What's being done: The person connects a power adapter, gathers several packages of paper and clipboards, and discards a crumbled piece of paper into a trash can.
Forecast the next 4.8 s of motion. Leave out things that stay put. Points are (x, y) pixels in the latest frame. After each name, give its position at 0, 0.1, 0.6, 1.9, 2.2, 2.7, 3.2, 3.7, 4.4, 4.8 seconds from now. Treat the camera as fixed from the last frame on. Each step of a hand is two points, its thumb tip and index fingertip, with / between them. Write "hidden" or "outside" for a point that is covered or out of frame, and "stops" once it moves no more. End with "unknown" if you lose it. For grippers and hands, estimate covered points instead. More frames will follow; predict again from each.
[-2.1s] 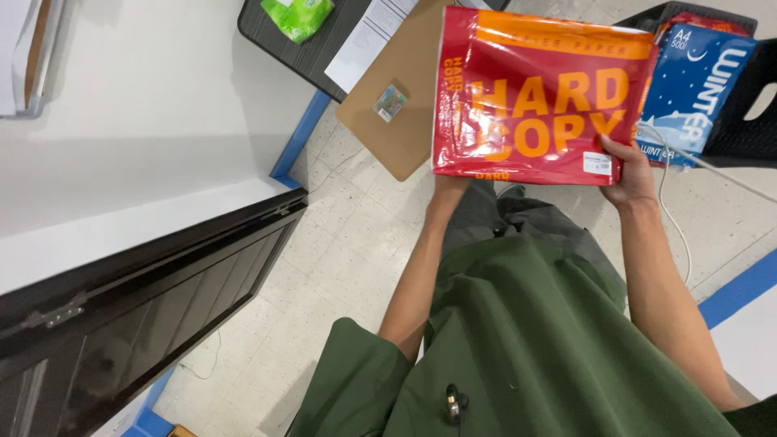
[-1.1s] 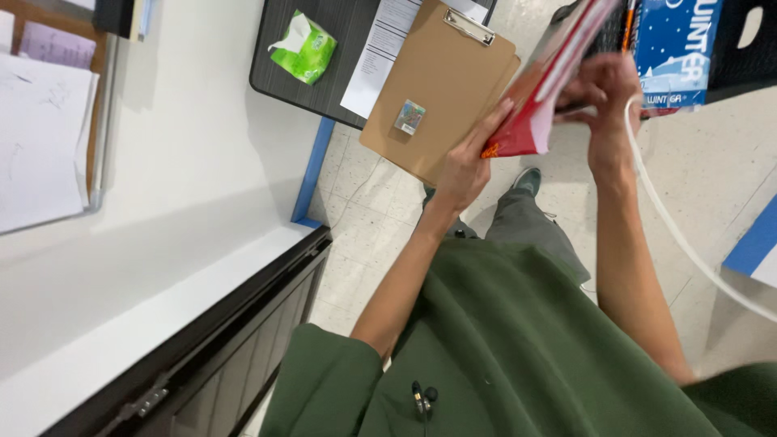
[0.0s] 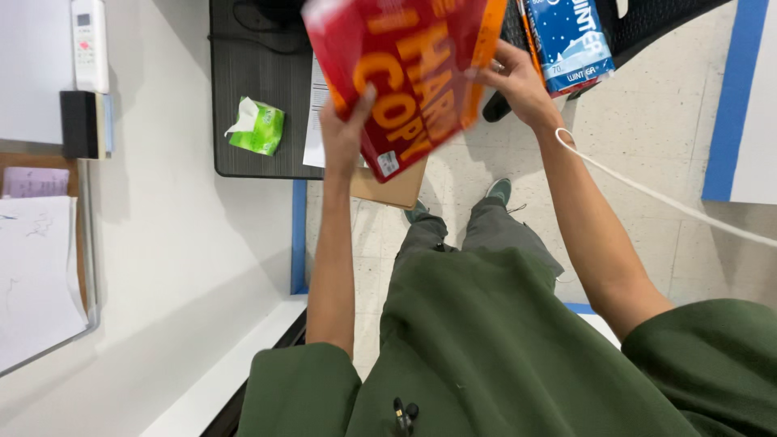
red Hard Copy paper pack: (407, 73) (422, 79) (525, 72) (576, 53) outside outside (574, 33) (572, 26) (570, 33) (578, 34)
blue Winter A4 paper pack: (568, 36) (568, 36) (568, 36) (568, 36) (568, 36) (568, 36) (568, 36) (568, 36) outside outside
second red paper pack: (529, 36) (529, 36) (529, 36) (529, 36) (529, 36) (529, 36) (529, 36) (529, 36) outside outside
left hand: (371, 94)/(373, 88) (366, 67)/(368, 59) (486, 81)/(476, 61) (554, 65)/(546, 54) (633, 15)/outside (577, 13)/(547, 19) (549, 24)/(529, 14) (543, 16)/(530, 17) outside outside
right hand: (469, 79)/(471, 47) (496, 67)/(490, 44) (601, 51)/(585, 40) (627, 79)/(616, 73) outside outside (604, 58)/(598, 59) (601, 54)/(599, 58) (595, 64)/(583, 76) (600, 57)/(587, 65)

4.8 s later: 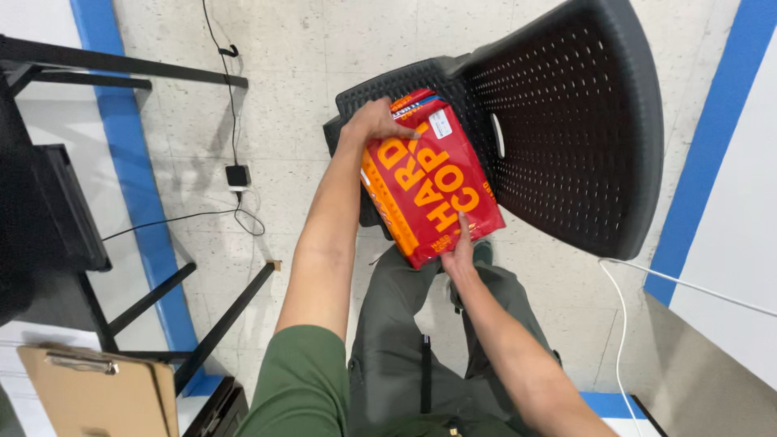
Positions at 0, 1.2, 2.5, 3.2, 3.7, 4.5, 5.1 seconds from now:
red Hard Copy paper pack: (431, 185) outside outside outside outside outside outside
blue Winter A4 paper pack: (415, 107) hidden outside outside outside outside outside
second red paper pack: (413, 97) hidden outside outside outside hidden hidden
green tissue pack: outside outside outside outside outside (87, 420) (87, 420)
left hand: (415, 140)/(388, 110) outside outside outside outside outside outside/(14, 433)
right hand: (461, 216)/(454, 211) outside outside (25, 395)/outside outside outside/(66, 425) (46, 435)/(56, 415)

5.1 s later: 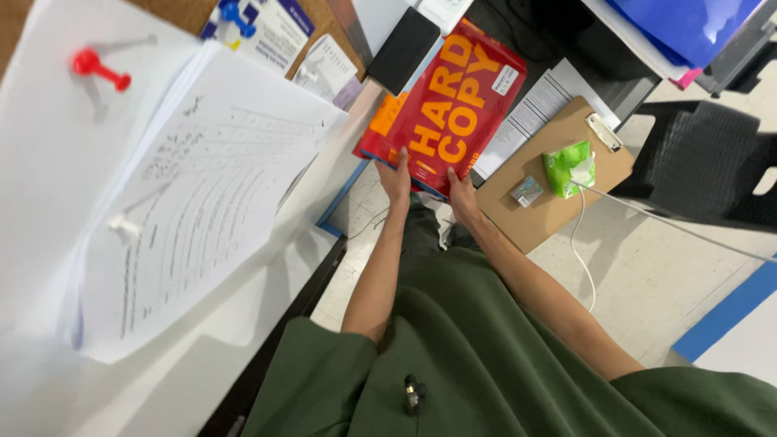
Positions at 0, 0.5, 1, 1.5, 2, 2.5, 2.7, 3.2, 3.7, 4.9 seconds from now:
red Hard Copy paper pack: (452, 112) (466, 83) (465, 87) (467, 86) (463, 93) (455, 93) (458, 93) (465, 94) (463, 93) (470, 73)
blue Winter A4 paper pack: (419, 185) (425, 155) (419, 143) (392, 121) hidden hidden hidden (384, 125) (391, 133) (400, 126)
left hand: (405, 150)/(390, 148) (411, 119)/(401, 126) (413, 113)/(402, 129) (413, 116)/(410, 134) (404, 127)/(401, 148) (412, 131)/(408, 135) (419, 130)/(417, 133) (419, 122)/(415, 137) (431, 138)/(419, 142) (412, 117)/(380, 115)
right hand: (451, 166)/(448, 158) (458, 139)/(456, 132) (463, 132)/(466, 127) (461, 135)/(467, 125) (453, 146)/(461, 132) (489, 50)/(515, 15) (491, 45)/(503, 26) (497, 40)/(508, 24) (499, 34)/(510, 14) (521, 70)/(514, 69)

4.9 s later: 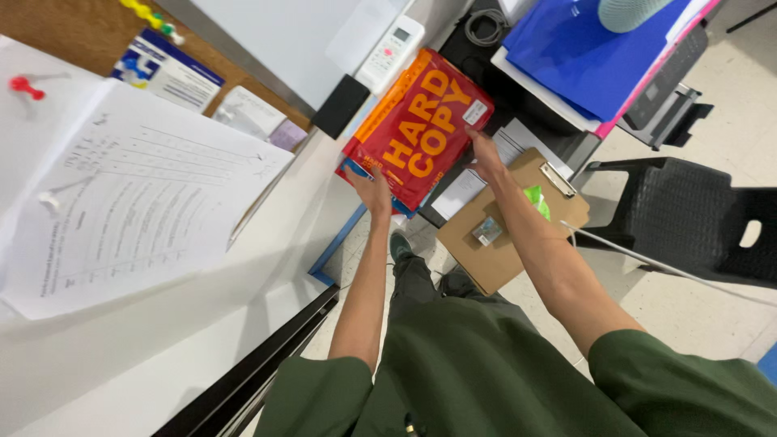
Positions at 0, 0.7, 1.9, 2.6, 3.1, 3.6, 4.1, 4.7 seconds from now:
green tissue pack: (535, 202) (535, 202) (529, 209) (532, 209) (532, 208) (519, 214) (503, 153) (503, 153)
small clear box of pins: (487, 231) (487, 231) (487, 231) (489, 221) (487, 222) (482, 219) (487, 216) (477, 196)
left hand: (375, 166)/(350, 165) (519, 175)/(486, 133) (506, 205)/(511, 189) (493, 236)/(482, 210) (480, 208)/(471, 198) (478, 199)/(469, 194) (488, 226)/(471, 197) (476, 201)/(463, 177)
right hand: (468, 128)/(466, 128) (649, 173)/(711, 132) (546, 209)/(549, 203) (528, 209)/(570, 192) (558, 232)/(582, 229) (517, 217)/(530, 221) (549, 200)/(571, 202) (562, 237)/(565, 239)

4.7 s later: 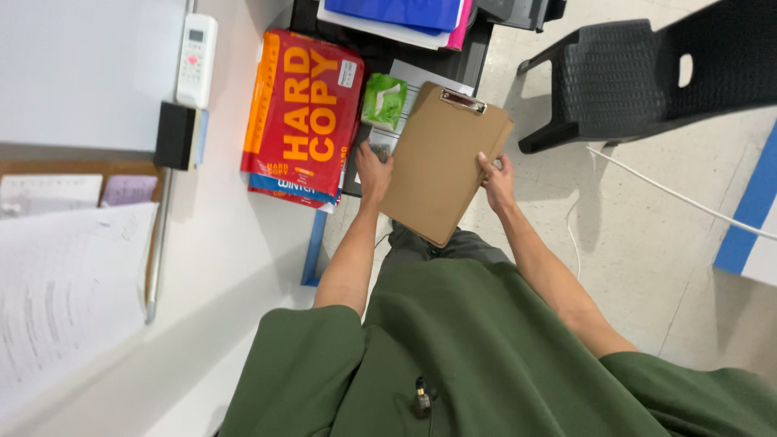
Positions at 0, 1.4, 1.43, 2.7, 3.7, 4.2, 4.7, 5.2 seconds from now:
small clear box of pins: (380, 152) (511, 154) (511, 154) hidden hidden hidden hidden hidden
plain brown clipboard: (442, 163) outside outside outside outside outside outside outside
scuffed brown clipboard: (505, 134) outside outside hidden hidden outside outside outside
left hand: (390, 156)/(368, 138) (724, 81)/(725, 86) (741, 74)/(741, 80) outside outside outside outside outside
right hand: (482, 155)/(487, 156) outside outside outside outside outside outside outside

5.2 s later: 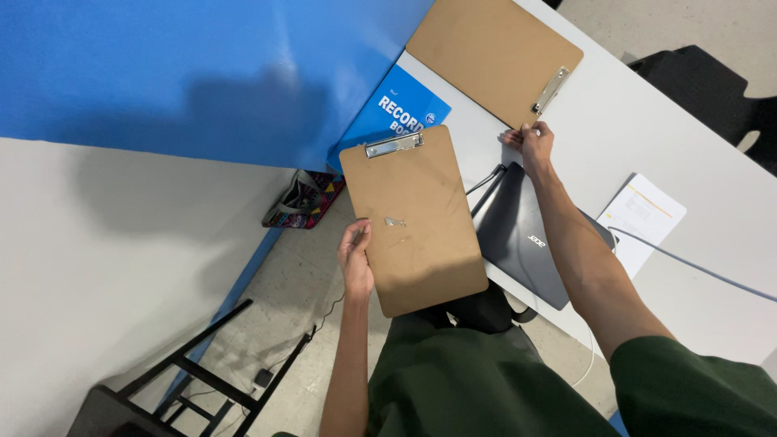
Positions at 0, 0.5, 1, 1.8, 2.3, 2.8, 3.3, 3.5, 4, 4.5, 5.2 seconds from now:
plain brown clipboard: (494, 55) (484, 67) (483, 69) (481, 74) (477, 79) (477, 79) hidden hidden hidden hidden hidden
scuffed brown clipboard: (413, 221) (427, 233) (424, 232) (413, 234) (445, 274) outside outside outside outside outside outside
left hand: (366, 228)/(367, 224) (380, 239)/(382, 236) (378, 239)/(380, 237) (367, 246)/(369, 242) (398, 309)/(398, 306) outside outside outside outside outside outside
right hand: (524, 119)/(522, 123) (517, 129)/(516, 131) (515, 132)/(513, 134) (523, 116)/(524, 133) (546, 185)/(519, 198) outside/(477, 432) outside outside outside outside outside

